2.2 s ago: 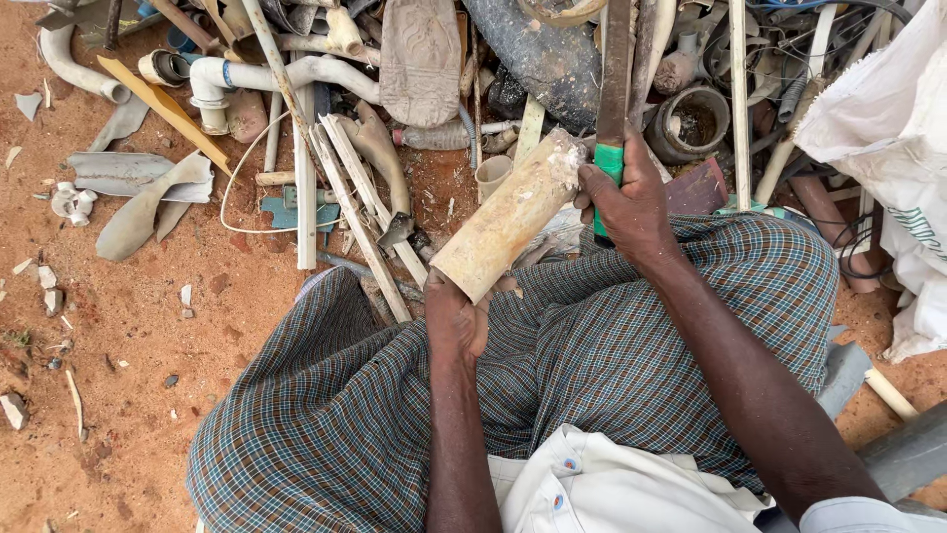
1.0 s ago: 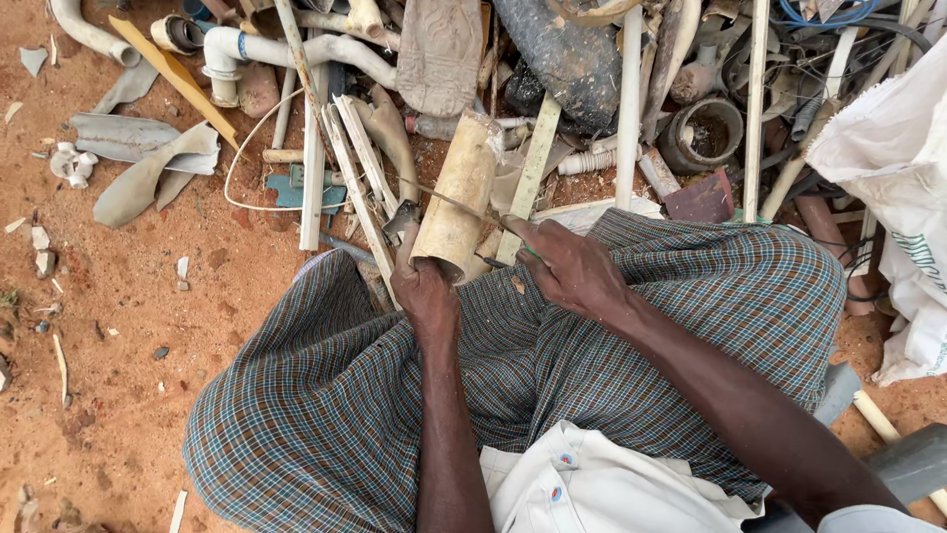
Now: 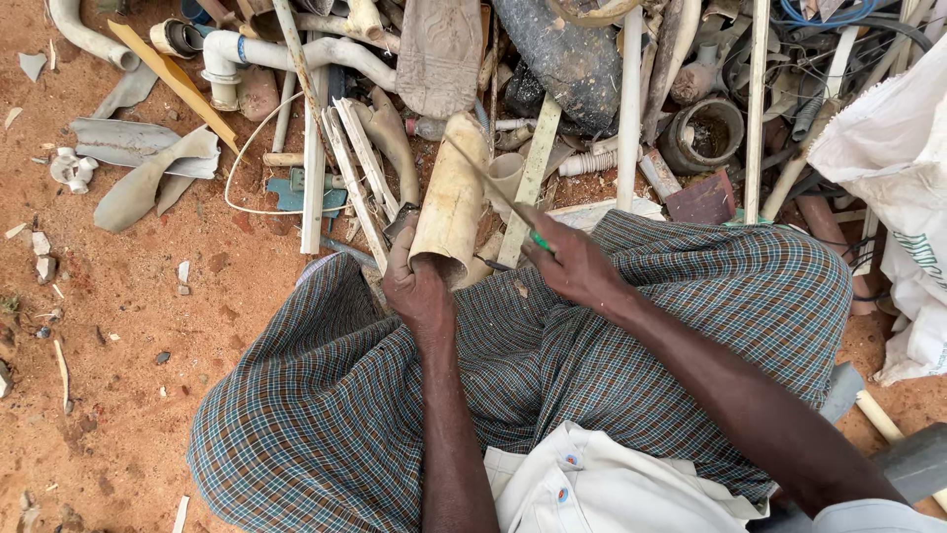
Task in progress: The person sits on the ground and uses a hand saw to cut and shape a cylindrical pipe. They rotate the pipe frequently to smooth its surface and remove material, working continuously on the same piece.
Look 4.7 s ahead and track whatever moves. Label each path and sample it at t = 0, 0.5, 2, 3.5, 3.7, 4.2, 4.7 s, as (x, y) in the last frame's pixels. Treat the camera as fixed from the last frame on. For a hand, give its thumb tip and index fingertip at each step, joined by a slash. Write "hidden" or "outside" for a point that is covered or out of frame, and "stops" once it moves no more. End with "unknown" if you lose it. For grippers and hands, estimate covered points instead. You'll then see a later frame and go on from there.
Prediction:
short cream plastic pipe: (451, 200) (447, 192) (462, 225) (504, 226) (533, 220) (551, 243) (453, 211)
green-handled knife: (519, 216) (499, 268) (517, 239) (577, 156) (608, 139) (592, 139) (567, 192)
left hand: (420, 249)/(414, 218) (410, 243)/(404, 220) (447, 246)/(442, 239) (448, 245)/(448, 228) (447, 256)/(480, 225) (520, 269)/(552, 239) (427, 238)/(451, 214)
right hand: (519, 254)/(514, 210) (514, 271)/(501, 234) (526, 252)/(515, 213) (565, 191)/(578, 153) (585, 173)/(603, 133) (565, 169)/(581, 118) (587, 246)/(596, 186)

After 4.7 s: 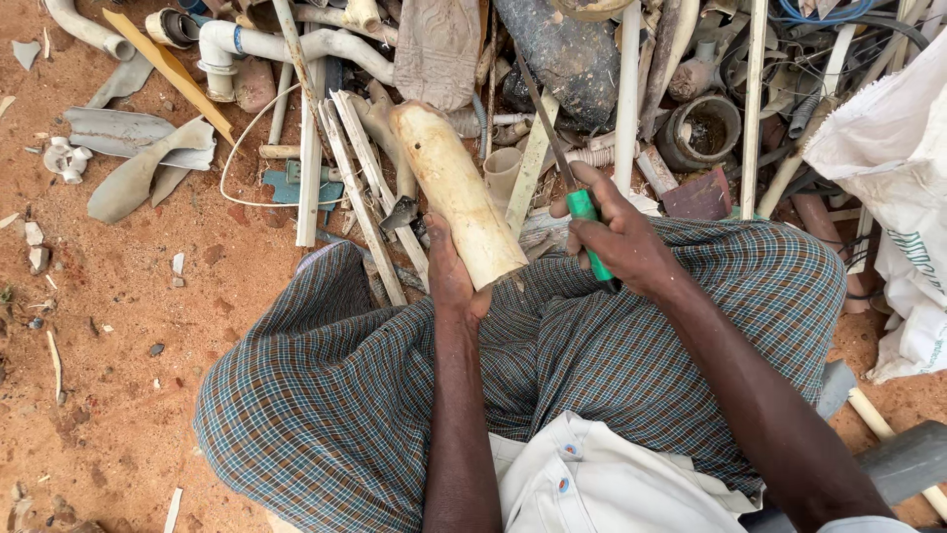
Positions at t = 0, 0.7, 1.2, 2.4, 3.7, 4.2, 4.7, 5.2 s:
short cream plastic pipe: (456, 195) (427, 206) (433, 196) (415, 200) (410, 200) (416, 203) (419, 194) (407, 198)
green-handled knife: (570, 178) (569, 311) (549, 331) (514, 273) (507, 311) (517, 303) (529, 270) (539, 281)
left hand: (431, 221)/(453, 201) (432, 216)/(437, 205) (432, 213)/(451, 199) (409, 212)/(406, 208) (392, 222)/(406, 205) (410, 216)/(408, 204) (410, 212)/(408, 209) (411, 219)/(397, 208)
right hand: (589, 231)/(598, 172) (586, 373)/(577, 323) (572, 335)/(536, 311) (535, 294)/(521, 252) (531, 313)/(509, 287) (540, 315)/(522, 280) (529, 308)/(519, 265) (557, 317)/(540, 278)

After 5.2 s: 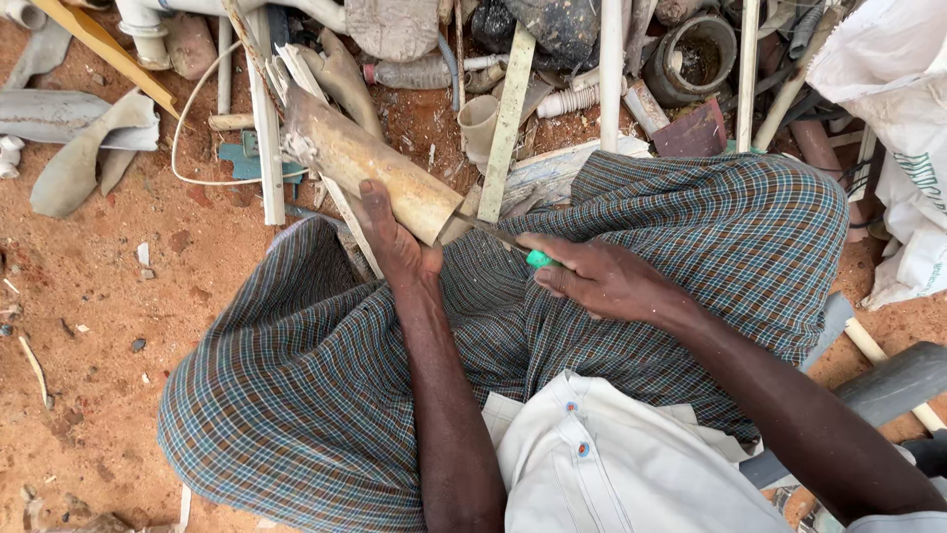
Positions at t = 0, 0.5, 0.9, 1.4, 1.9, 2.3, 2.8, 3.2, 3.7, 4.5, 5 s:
short cream plastic pipe: (370, 169) (380, 173) (385, 170) (433, 179) (445, 176) (452, 178) (444, 176) (408, 176) (417, 176) (381, 183) (375, 179)
green-handled knife: (518, 246) (527, 270) (520, 296) (533, 284) (529, 265) (541, 250) (536, 279) (527, 276) (546, 252) (544, 243) (534, 255)
left hand: (375, 191)/(363, 180) (374, 190)/(377, 169) (381, 195)/(379, 182) (425, 185)/(429, 166) (422, 184)/(426, 164) (444, 178)/(427, 160) (431, 181)/(436, 156) (385, 190)/(412, 159) (406, 183)/(389, 185) (394, 179)/(350, 198) (418, 176)/(362, 193)
right hand: (539, 283)/(520, 243) (536, 296)/(518, 258) (545, 299)/(524, 272) (550, 286)/(529, 264) (553, 271)/(540, 249) (551, 279)/(545, 241) (546, 273)/(526, 256) (569, 302)/(549, 264) (538, 292)/(520, 239) (568, 281)/(552, 245) (544, 289)/(524, 254)

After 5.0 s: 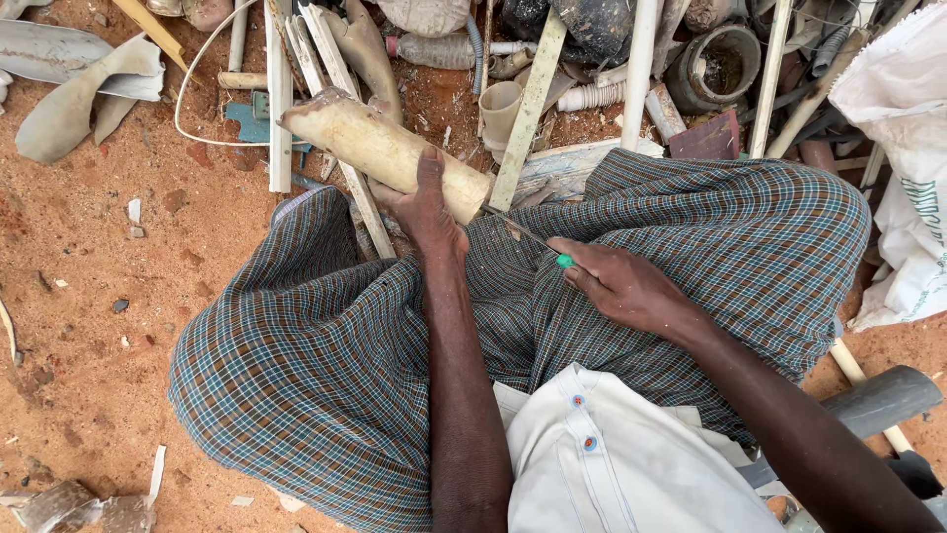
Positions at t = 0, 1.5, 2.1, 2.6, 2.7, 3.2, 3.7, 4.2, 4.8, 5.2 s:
short cream plastic pipe: (388, 154) (367, 153) (369, 151) (372, 146) (369, 147) (373, 151) (383, 149) (377, 143) (360, 150) (370, 146)
green-handled knife: (549, 246) (533, 273) (532, 275) (532, 268) (530, 270) (530, 278) (538, 242) (532, 239) (502, 254) (505, 264)
left hand: (433, 155)/(370, 168) (392, 161)/(364, 171) (392, 157)/(360, 171) (383, 156)/(357, 172) (382, 165)/(382, 161) (390, 156)/(385, 153) (397, 161)/(386, 162) (402, 157)/(384, 154) (388, 159)/(381, 154) (389, 162)/(374, 157)
right hand: (556, 282)/(538, 244) (569, 297)/(547, 262) (561, 301)/(533, 273) (562, 296)/(540, 260) (563, 296)/(537, 266) (558, 298)/(533, 267) (549, 274)/(535, 236) (552, 276)/(538, 236) (517, 280)/(505, 239) (526, 278)/(511, 249)

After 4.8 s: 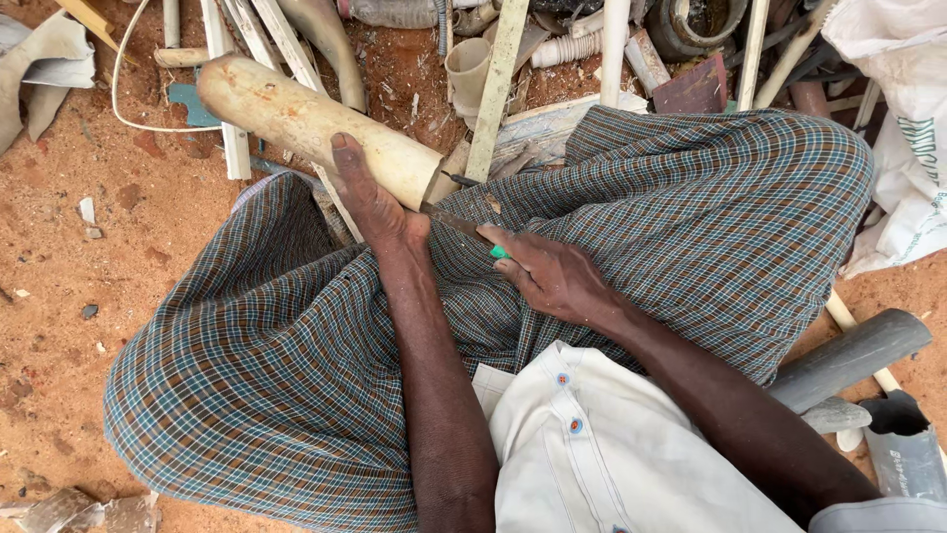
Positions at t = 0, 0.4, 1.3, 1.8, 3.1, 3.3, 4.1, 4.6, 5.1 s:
short cream plastic pipe: (320, 130) (330, 125) (360, 117) (361, 119) (375, 111) stops
green-handled knife: (482, 235) (487, 245) (506, 213) (514, 220) (520, 230) (520, 252) (535, 228) (531, 237) (521, 247)
left hand: (350, 139)/(346, 133) (351, 143)/(338, 138) (380, 128)/(350, 132) (383, 124)/(350, 138) (409, 121)/(357, 129) (380, 124)/(345, 135) (386, 126)/(347, 139) (376, 125)/(344, 136) (385, 126)/(348, 132)
right hand: (500, 262)/(485, 219) (509, 259)/(493, 227) (521, 249)/(507, 204) (524, 258)/(515, 212) (533, 265)/(523, 213) (549, 284)/(535, 247) (555, 263)/(540, 222) (553, 267)/(534, 230) (544, 267)/(524, 238)

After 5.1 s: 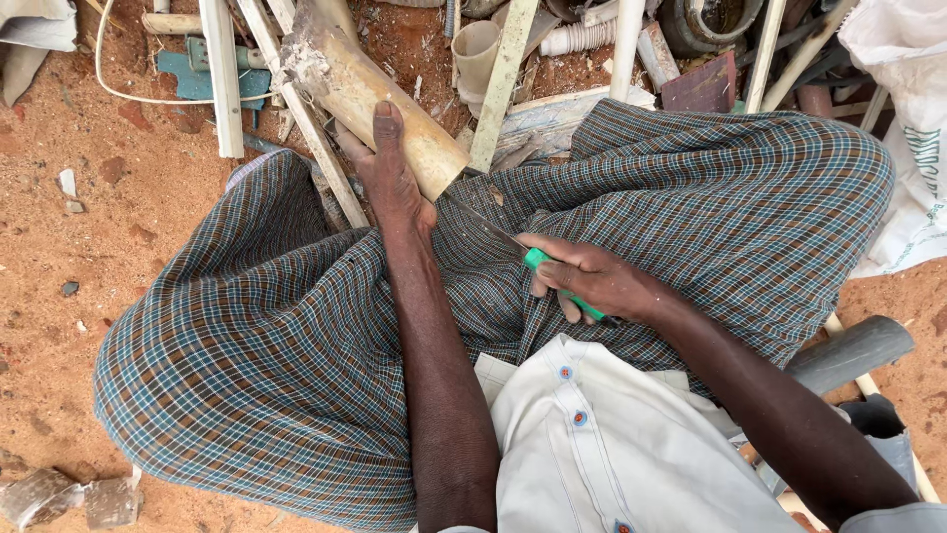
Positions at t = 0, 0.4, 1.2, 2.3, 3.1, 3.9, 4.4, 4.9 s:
short cream plastic pipe: (373, 104) (375, 115) (364, 126) (368, 126) (367, 126) (364, 123) (374, 122) (371, 112)
green-handled knife: (519, 244) (512, 248) (526, 217) (521, 225) (500, 235) (505, 227) (499, 251) (507, 229)
left hand: (386, 113)/(344, 117) (389, 114)/(346, 122) (379, 117)/(328, 138) (379, 120)/(329, 139) (392, 119)/(338, 133) (384, 116)/(333, 126) (388, 115)/(349, 122) (397, 116)/(339, 127)
right hand: (542, 266)/(522, 236) (543, 269)/(525, 241) (537, 250)/(523, 212) (524, 257)/(514, 219) (519, 255)/(503, 209) (522, 259)/(506, 218) (514, 266)/(493, 239) (522, 253)/(507, 209)

